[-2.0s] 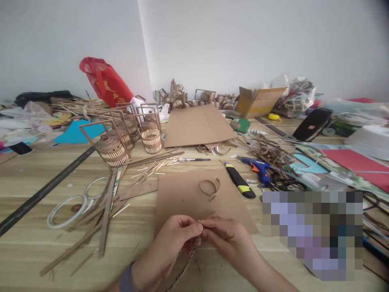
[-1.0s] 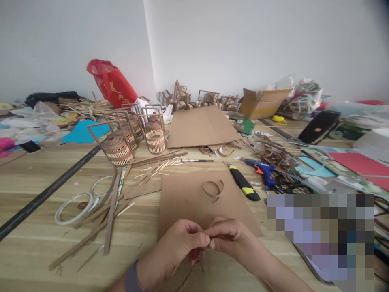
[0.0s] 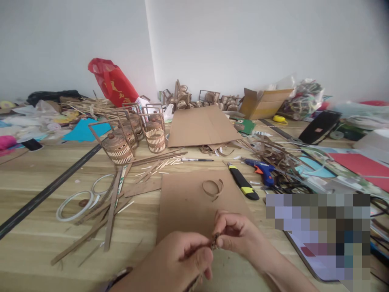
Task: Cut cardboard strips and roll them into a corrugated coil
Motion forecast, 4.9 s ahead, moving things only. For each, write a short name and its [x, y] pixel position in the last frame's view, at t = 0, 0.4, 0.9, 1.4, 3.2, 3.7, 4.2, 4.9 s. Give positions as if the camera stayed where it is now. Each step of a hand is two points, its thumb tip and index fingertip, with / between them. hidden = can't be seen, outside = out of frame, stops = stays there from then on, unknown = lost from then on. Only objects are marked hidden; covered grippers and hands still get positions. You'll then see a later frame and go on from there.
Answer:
corrugated cardboard strip coil: [215, 241] [197, 257] [204, 247] [207, 243] outside [192, 257] [159, 200] [208, 244]
left hand: [216, 242]/[211, 272] [216, 245]/[209, 251] [200, 252]/[201, 258] [204, 243]/[199, 260] outside [187, 258]/[199, 265] [199, 225]/[206, 228] [209, 245]/[212, 250]
right hand: [213, 241]/[217, 243] [202, 238]/[204, 241] [203, 246]/[202, 247] [210, 246]/[202, 248] unknown

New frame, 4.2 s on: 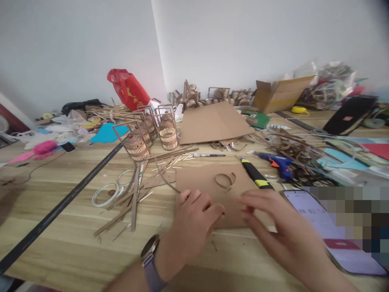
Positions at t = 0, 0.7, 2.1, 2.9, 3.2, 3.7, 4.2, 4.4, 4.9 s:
corrugated cardboard strip coil: [175, 189] [222, 225] [217, 232] [222, 238] [217, 228] [217, 238] [215, 226] [217, 226] [217, 231]
left hand: [213, 211]/[220, 215] [223, 224]/[226, 231] [220, 226]/[216, 238] [226, 234]/[225, 245] [219, 223]/[214, 237] [219, 226]/[219, 241] [223, 219]/[214, 234] [216, 217]/[215, 236] [230, 229]/[217, 240]

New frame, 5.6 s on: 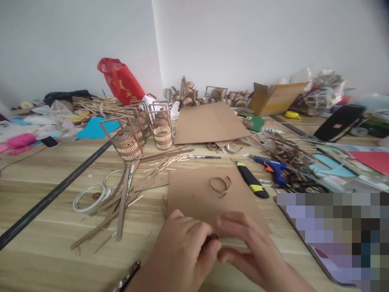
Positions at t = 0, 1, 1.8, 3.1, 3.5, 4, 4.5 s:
corrugated cardboard strip coil: [211, 238] [162, 209] [153, 214] [156, 216] [208, 217] [220, 234] [209, 229]
square brown cardboard sheet: [216, 202] [215, 224] [215, 228] [213, 223] stops
curled cardboard strip loop: [219, 186] [219, 207] [218, 206] [221, 208] stops
long flat cardboard offcut: [151, 181] [151, 181] [151, 181] [177, 168] stops
left hand: [210, 233]/[211, 247] [205, 224]/[202, 234] [189, 222]/[189, 225] [194, 221]/[197, 218] [205, 220]/[206, 224] [212, 235]/[212, 241] [208, 232]/[207, 237]
right hand: [223, 244]/[216, 221] [216, 192]/[209, 192] [202, 183]/[204, 182] [207, 180]/[202, 182] [219, 228]/[209, 222] [225, 236]/[222, 241] [221, 235]/[212, 232]

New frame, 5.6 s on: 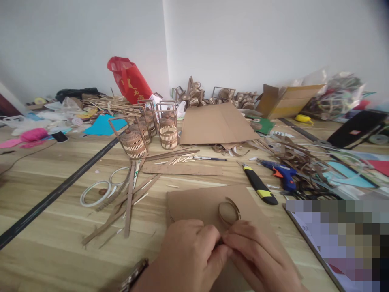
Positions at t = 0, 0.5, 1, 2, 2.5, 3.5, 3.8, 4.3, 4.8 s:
corrugated cardboard strip coil: [219, 241] [216, 239] [221, 250] [217, 242] [217, 238] [217, 243] [215, 256] [234, 259] [220, 240]
left hand: [216, 242]/[213, 256] [210, 242]/[206, 249] [223, 254]/[220, 260] [223, 247]/[217, 256] [211, 241]/[209, 252] [213, 247]/[210, 257] [237, 266]/[222, 273] [227, 252]/[229, 268] [217, 245]/[211, 256]
right hand: [234, 251]/[222, 242] [237, 255]/[219, 242] [234, 254]/[224, 251] [233, 249]/[221, 245] [235, 248]/[220, 239] [239, 258]/[218, 243] unknown

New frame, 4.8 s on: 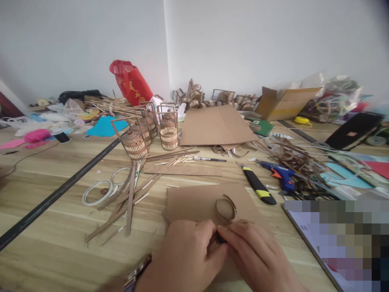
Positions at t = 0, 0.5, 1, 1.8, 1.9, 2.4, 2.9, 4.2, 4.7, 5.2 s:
corrugated cardboard strip coil: [219, 238] [213, 253] [225, 242] [233, 256] [238, 257] [219, 241] [213, 249] [225, 255] [222, 236] [213, 242]
left hand: [216, 243]/[210, 253] [230, 262]/[223, 273] [217, 237]/[216, 258] [234, 257]/[226, 272] [228, 250]/[228, 268] [219, 248]/[211, 253] [233, 261]/[224, 270] [233, 257]/[221, 272] [216, 239]/[209, 253] [226, 247]/[213, 258]
right hand: [233, 241]/[217, 231] [231, 254]/[221, 249] [233, 239]/[222, 235] [232, 260]/[228, 251] [233, 259]/[232, 250] [231, 242]/[218, 238] [230, 253]/[220, 247] [231, 250]/[223, 246] [235, 242]/[219, 230] [229, 243]/[218, 235]

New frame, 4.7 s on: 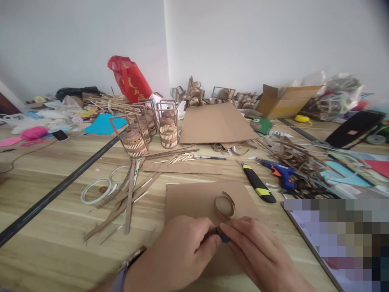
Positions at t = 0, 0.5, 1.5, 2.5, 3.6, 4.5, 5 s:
corrugated cardboard strip coil: [222, 234] [213, 240] [212, 233] [215, 234] [211, 232] [221, 230] [227, 233]
left hand: [215, 238]/[209, 251] [226, 246]/[213, 257] [212, 236]/[207, 243] [220, 241]/[207, 245] [216, 239]/[208, 244] [218, 235]/[210, 249] [214, 235]/[222, 258]
right hand: [235, 240]/[219, 229] [228, 242]/[217, 234] [225, 243]/[212, 235] [229, 239]/[214, 230] [228, 243]/[212, 230] [231, 229]/[220, 224] [229, 230]/[226, 228]

